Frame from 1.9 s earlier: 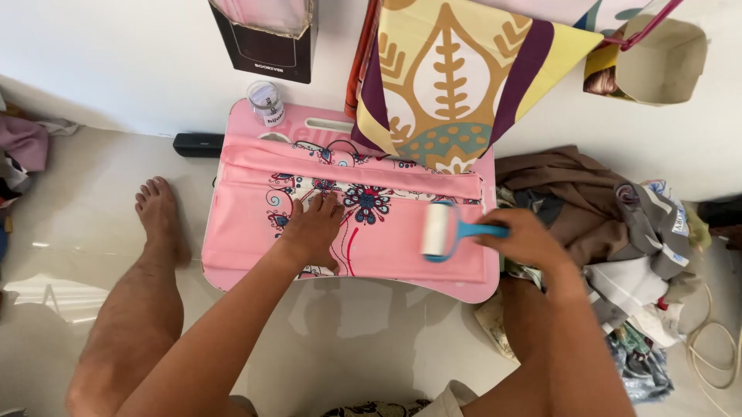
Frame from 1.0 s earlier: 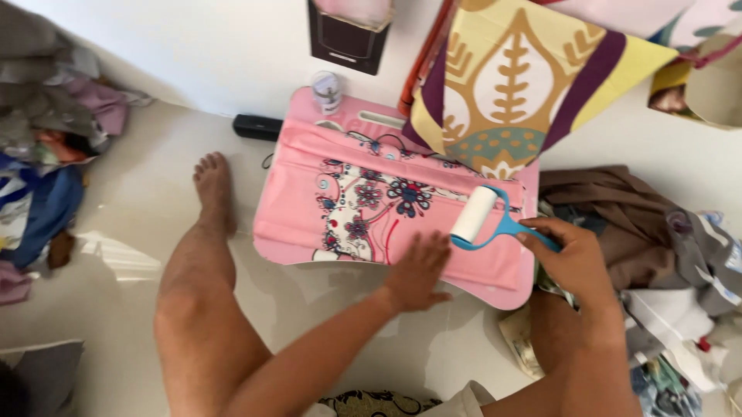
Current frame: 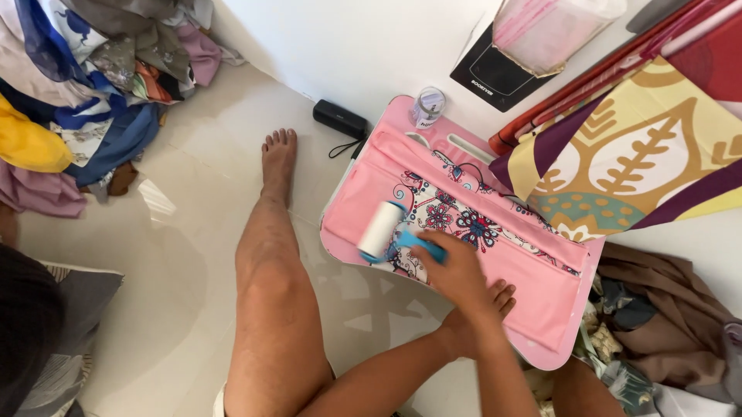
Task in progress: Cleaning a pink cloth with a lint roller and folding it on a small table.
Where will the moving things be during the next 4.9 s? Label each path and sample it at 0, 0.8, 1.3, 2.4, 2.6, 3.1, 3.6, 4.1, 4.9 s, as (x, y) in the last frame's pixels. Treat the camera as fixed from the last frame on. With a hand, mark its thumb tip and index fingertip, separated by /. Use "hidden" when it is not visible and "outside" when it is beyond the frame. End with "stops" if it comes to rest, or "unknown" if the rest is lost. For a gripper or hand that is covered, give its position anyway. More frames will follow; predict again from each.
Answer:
blue-handled lint roller: (397, 236) (365, 202) (400, 201) (566, 303) (574, 291) (525, 274) (483, 271) (438, 250) (397, 192)
left hand: (496, 352)/(497, 316) (282, 155)/(287, 131) (285, 155)/(292, 133) (502, 376)/(529, 347) (490, 383)/(523, 351) (443, 336)/(462, 306) (429, 317)/(437, 286) (418, 317)/(423, 290) (400, 307)/(414, 284)
right hand: (413, 252)/(416, 238) (382, 213)/(382, 201) (418, 213)/(418, 202) (564, 329)/(576, 314) (575, 313)/(584, 301) (521, 302)/(534, 287) (480, 295)/(490, 284) (432, 274)/(442, 260) (393, 212)/(399, 200)

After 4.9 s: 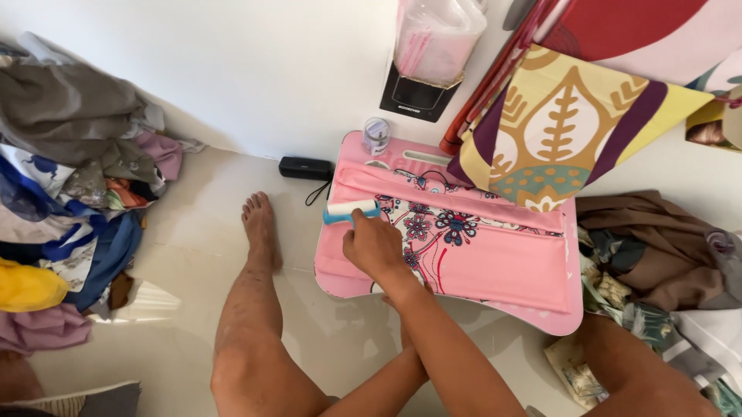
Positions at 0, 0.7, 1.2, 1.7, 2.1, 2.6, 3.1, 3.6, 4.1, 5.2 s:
blue-handled lint roller: (352, 214) (510, 263) (548, 292) (550, 242) (525, 271) (625, 213) (741, 146) outside outside outside
left hand: (397, 315)/(403, 290) (469, 325)/(481, 296) (472, 319)/(483, 291) (470, 321)/(483, 289) (475, 318)/(486, 288) (471, 301)/(479, 288) (459, 297)/(463, 298) (452, 339)/(470, 299) (458, 324)/(471, 293) (364, 288)/(364, 272)
right hand: (354, 234)/(358, 220) (522, 289)/(527, 273) (568, 317)/(572, 300) (571, 265)/(573, 249) (547, 297)/(547, 278) (677, 252)/(686, 223) outside outside outside (554, 311)/(549, 293)

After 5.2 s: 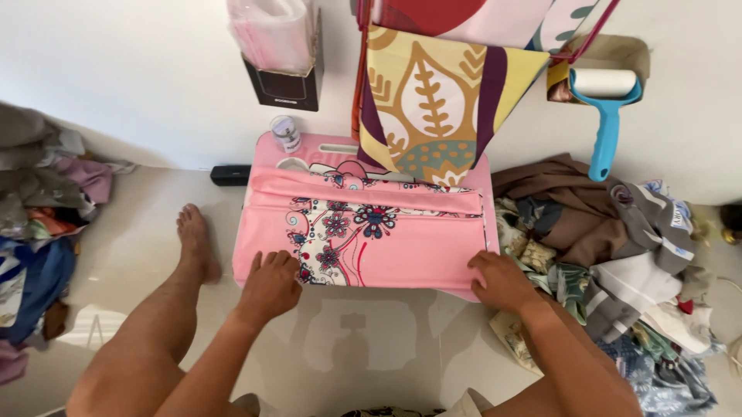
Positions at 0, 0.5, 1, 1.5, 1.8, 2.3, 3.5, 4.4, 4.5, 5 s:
blue-handled lint roller: (606, 107) (606, 107) (606, 107) (606, 107) (606, 107) (606, 107) (623, 148) (443, 225) (427, 229) (477, 237)
left hand: (293, 284)/(293, 269) (281, 227)/(282, 209) (270, 221)/(271, 213) (267, 215)/(269, 211) (264, 215)/(261, 210) (370, 264)/(370, 231) (378, 280)/(378, 243) (372, 273)/(372, 234) (371, 272)/(371, 232) (364, 278)/(366, 232)
right hand: (476, 284)/(471, 269) (471, 228)/(467, 223) (474, 231)/(474, 226) (478, 229)/(477, 224) (481, 229)/(480, 221) (408, 299)/(432, 260) (606, 190)/(644, 171) (451, 248)/(442, 224) (454, 248)/(443, 226) (510, 242)/(495, 228)

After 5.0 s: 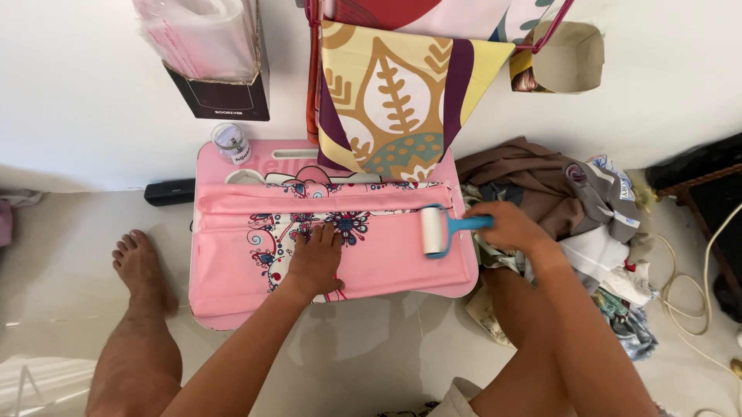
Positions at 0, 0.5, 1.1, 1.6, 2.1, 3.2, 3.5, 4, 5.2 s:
blue-handled lint roller: (449, 228) (389, 263) (480, 265) (450, 226) (383, 244) (461, 259) (507, 170) (558, 100) (565, 103)
left hand: (339, 284)/(334, 236) (336, 285)/(334, 235) (332, 288)/(332, 238) (334, 289)/(333, 236) (334, 290)/(334, 235) (333, 286)/(332, 230) (325, 293)/(325, 233) (313, 257)/(320, 242) (235, 214)/(241, 193)
right hand: (482, 231)/(466, 218) (423, 267)/(406, 255) (502, 282)/(509, 276) (461, 243)/(466, 232) (403, 248)/(393, 239) (480, 267)/(473, 253) (538, 205)/(543, 183) (569, 130)/(579, 116) (439, 211)/(431, 198)

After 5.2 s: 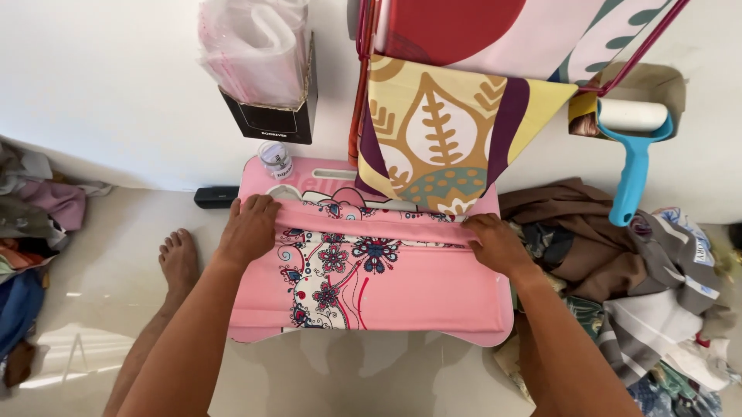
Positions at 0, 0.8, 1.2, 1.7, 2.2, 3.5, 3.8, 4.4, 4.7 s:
pink floral cloth: (365, 262) (361, 264) (358, 264) (365, 300) (367, 287) (362, 291) (362, 294) (361, 293) (361, 306)
left hand: (269, 227)/(277, 207) (257, 219)/(260, 212) (241, 199)/(248, 191) (232, 258)/(237, 250) (239, 302)/(241, 299) (235, 331)/(240, 329) (235, 331)/(239, 328) (231, 318)/(233, 316) (229, 255)/(231, 252)
right hand: (473, 244)/(465, 229) (479, 236)/(480, 226) (499, 215)/(502, 208) (503, 262)/(511, 252) (491, 309)/(489, 302) (490, 324)/(484, 322) (490, 330)/(485, 324) (497, 319)/(491, 315) (523, 266)/(517, 260)

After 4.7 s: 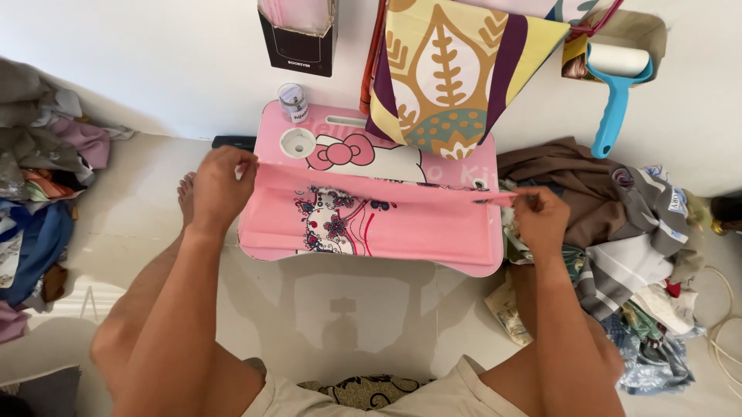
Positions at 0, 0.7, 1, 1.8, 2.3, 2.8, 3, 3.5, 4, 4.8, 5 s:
pink floral cloth: (371, 213) (370, 208) (370, 197) (372, 193) (371, 192) (370, 191) stops
left hand: (253, 166)/(255, 163) (255, 159)/(256, 155) (260, 133)/(263, 130) (272, 153)/(275, 153) (267, 177)/(271, 170) (262, 170)/(260, 168) (257, 169)/(255, 168) (260, 168)/(258, 155) (331, 199)/(323, 168) (290, 171)/(285, 148) (285, 163)/(285, 146)
right hand: (521, 199)/(516, 193) (516, 180)/(515, 175) (512, 154)/(508, 151) (484, 174)/(481, 169) (483, 197)/(479, 187) (486, 194)/(487, 188) (485, 193)/(487, 187) (486, 196)/(490, 183) (420, 216)/(434, 185) (467, 184)/(475, 164) (481, 177)/(477, 160)

